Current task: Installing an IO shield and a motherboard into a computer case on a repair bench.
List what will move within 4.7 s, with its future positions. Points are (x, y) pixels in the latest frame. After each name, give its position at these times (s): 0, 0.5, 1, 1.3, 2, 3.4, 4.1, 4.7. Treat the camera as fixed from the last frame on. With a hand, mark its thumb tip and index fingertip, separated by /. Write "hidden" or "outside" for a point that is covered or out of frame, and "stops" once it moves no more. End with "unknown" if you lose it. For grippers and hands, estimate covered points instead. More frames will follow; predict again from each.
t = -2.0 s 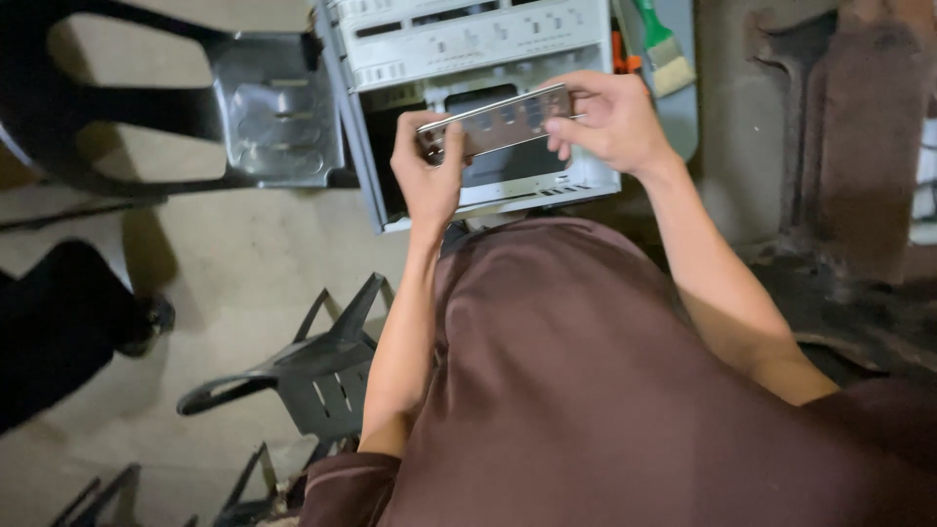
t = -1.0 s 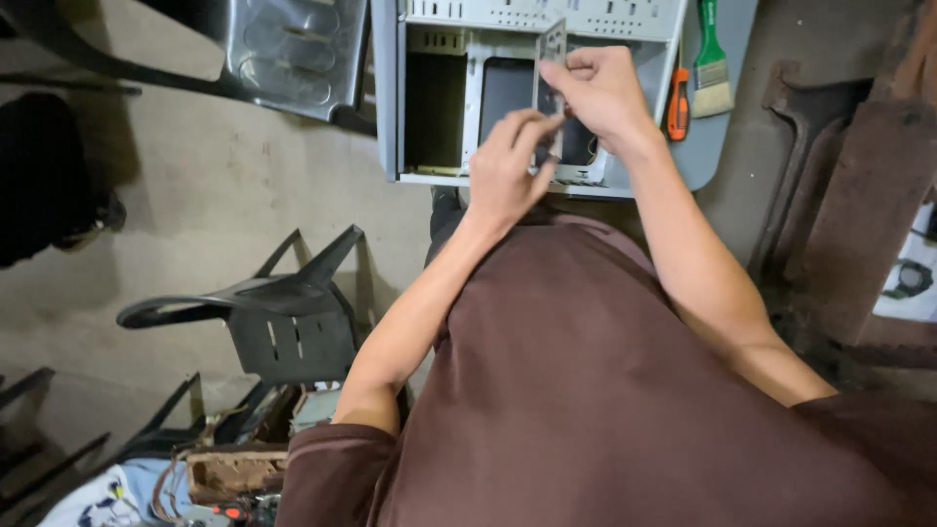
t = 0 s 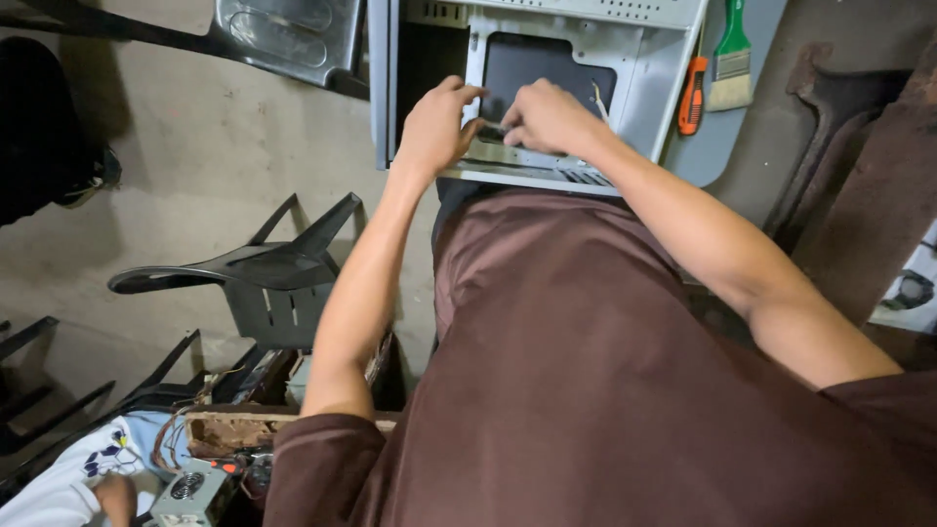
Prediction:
silver metal IO shield: (501, 129) (493, 155) (505, 147) (513, 141) (534, 127) hidden hidden hidden
left hand: (482, 121)/(487, 92) (484, 153)/(485, 153) (458, 202)/(459, 205) (534, 195)/(529, 187) (481, 187)/(491, 183) (445, 162)/(485, 160) (447, 171)/(487, 169) (458, 176)/(515, 163)
right hand: (506, 143)/(504, 134) (507, 160)/(511, 173) (522, 165)/(515, 163) (531, 172)/(522, 163) (548, 113)/(540, 120) (451, 180)/(485, 193) (457, 186)/(465, 184) (496, 202)/(512, 196)

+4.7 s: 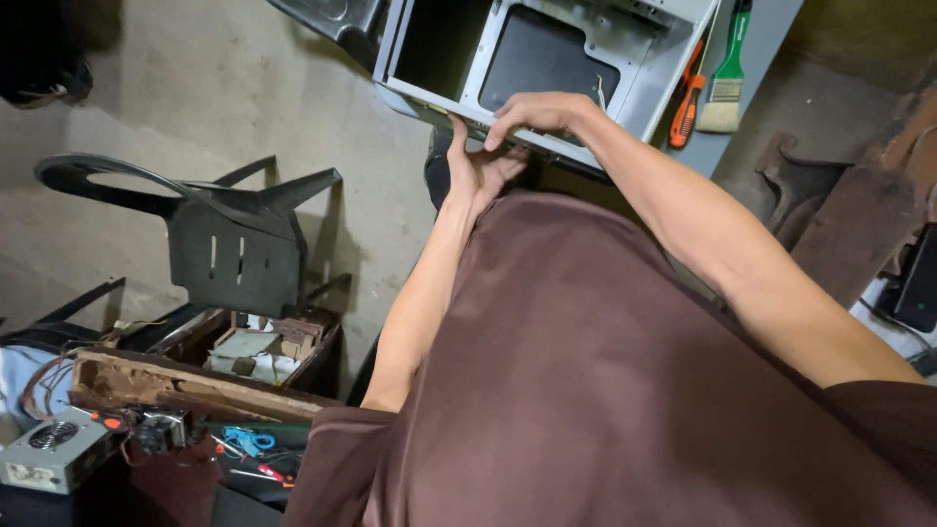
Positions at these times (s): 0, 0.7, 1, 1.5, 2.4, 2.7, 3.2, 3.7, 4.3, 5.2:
open grey computer case: (556, 41) (556, 41) (556, 41) (556, 41) (549, 10) (551, 16) (555, 11) (546, 16) (553, 13) (553, 0)
left hand: (453, 111)/(511, 121) (446, 101)/(506, 122) (453, 110)/(477, 146) outside outside outside outside outside outside outside
right hand: (485, 147)/(502, 148) (479, 143)/(489, 140) (478, 135)/(498, 120) outside (725, 17)/(708, 16) (729, 9)/(715, 13) (742, 1)/(719, 3) (759, 14)/(733, 13) outside outside

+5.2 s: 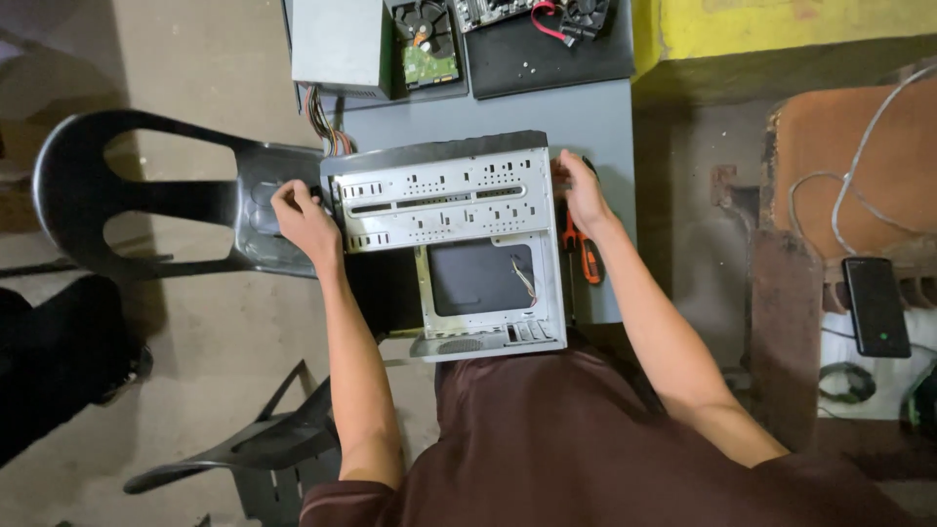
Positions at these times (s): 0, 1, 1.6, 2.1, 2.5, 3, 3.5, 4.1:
black motherboard: (495, 10) (495, 10) (495, 10) outside outside outside (449, 51) (467, 239)
left hand: (295, 182)/(297, 181) (368, 59)/(286, 10) (377, 43)/outside outside outside outside (367, 39)/(370, 30) (382, 264)/(388, 224)
right hand: (559, 151)/(549, 161) (558, 148)/(537, 147) (511, 155)/(525, 158) (512, 153)/(524, 176) (509, 154)/(521, 177) (510, 156)/(520, 180) (557, 154)/(567, 146) (524, 210)/(523, 197)

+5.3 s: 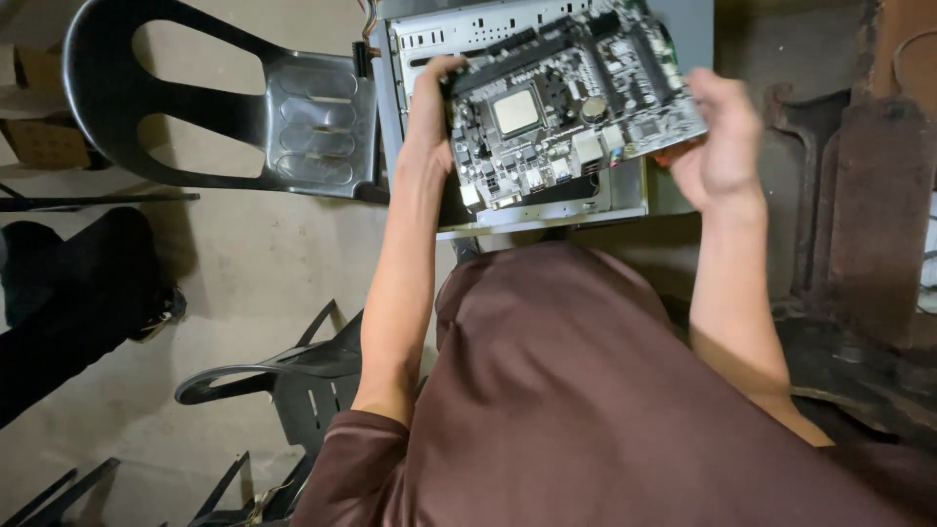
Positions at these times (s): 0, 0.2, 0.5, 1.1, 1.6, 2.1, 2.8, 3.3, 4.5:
black motherboard: (568, 108) (544, 110) (538, 118) (481, 108) (500, 130) (534, 145) (530, 169) stops
left hand: (467, 58)/(471, 71) (451, 47)/(450, 76) (480, 58)/(491, 49) (430, 88)/(433, 82) (464, 114)/(469, 103) (498, 123)/(502, 116) (487, 125)/(484, 137) (488, 129)/(477, 151) (495, 174)/(479, 173)
right hand: (699, 73)/(671, 94) (639, 89)/(632, 83) (608, 122)/(614, 97) (595, 166)/(589, 125) (608, 191)/(588, 198) (602, 201)/(605, 215) (572, 191)/(579, 151) (578, 170)/(585, 116) (585, 154)/(591, 152)

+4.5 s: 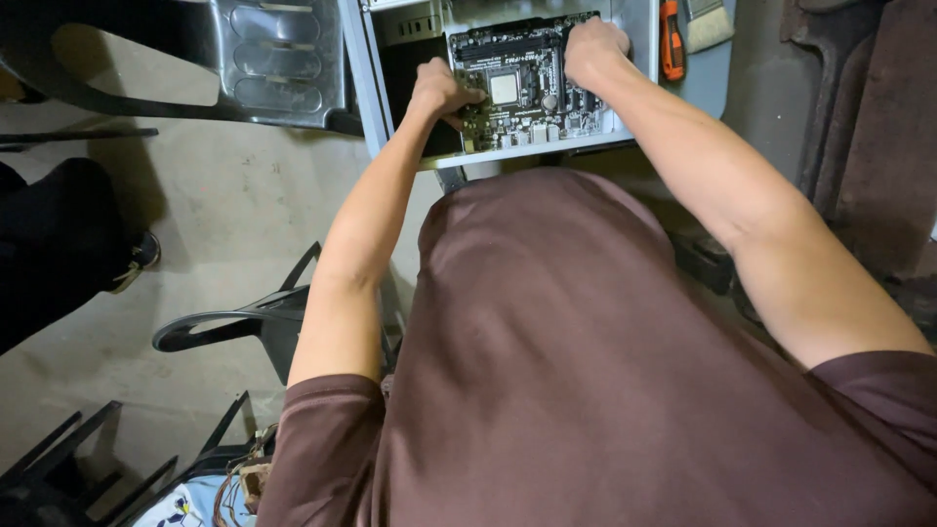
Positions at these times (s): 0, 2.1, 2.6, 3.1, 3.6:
black motherboard: (530, 88) hidden (519, 84) (517, 75) (511, 67)
left hand: (484, 96)/(466, 96) (442, 157)/(444, 148) (438, 152)/(443, 155) (435, 145)/(448, 165) (399, 52)/(412, 94)

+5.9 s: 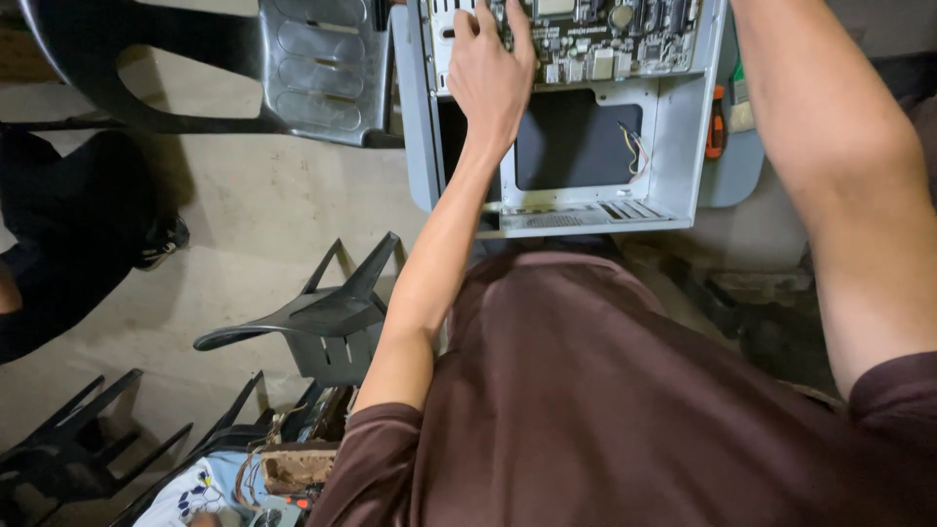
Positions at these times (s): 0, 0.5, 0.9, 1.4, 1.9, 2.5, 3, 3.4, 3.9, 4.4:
silver metal IO shield: (545, 209) (545, 209) (560, 221) (558, 210) (561, 204) (578, 192) (555, 176) (562, 187) (534, 219) hidden
black motherboard: (593, 26) (601, 40) (591, 100) stops
left hand: (512, 6)/(492, 14) (517, 40)/(494, 23) (578, 214)/(572, 210) (592, 192)/(580, 205) (591, 188)/(571, 192) (602, 169)/(599, 170) (501, 167)/(500, 144) (497, 186)/(495, 175) (479, 254)/(494, 251) (481, 246)/(509, 229)

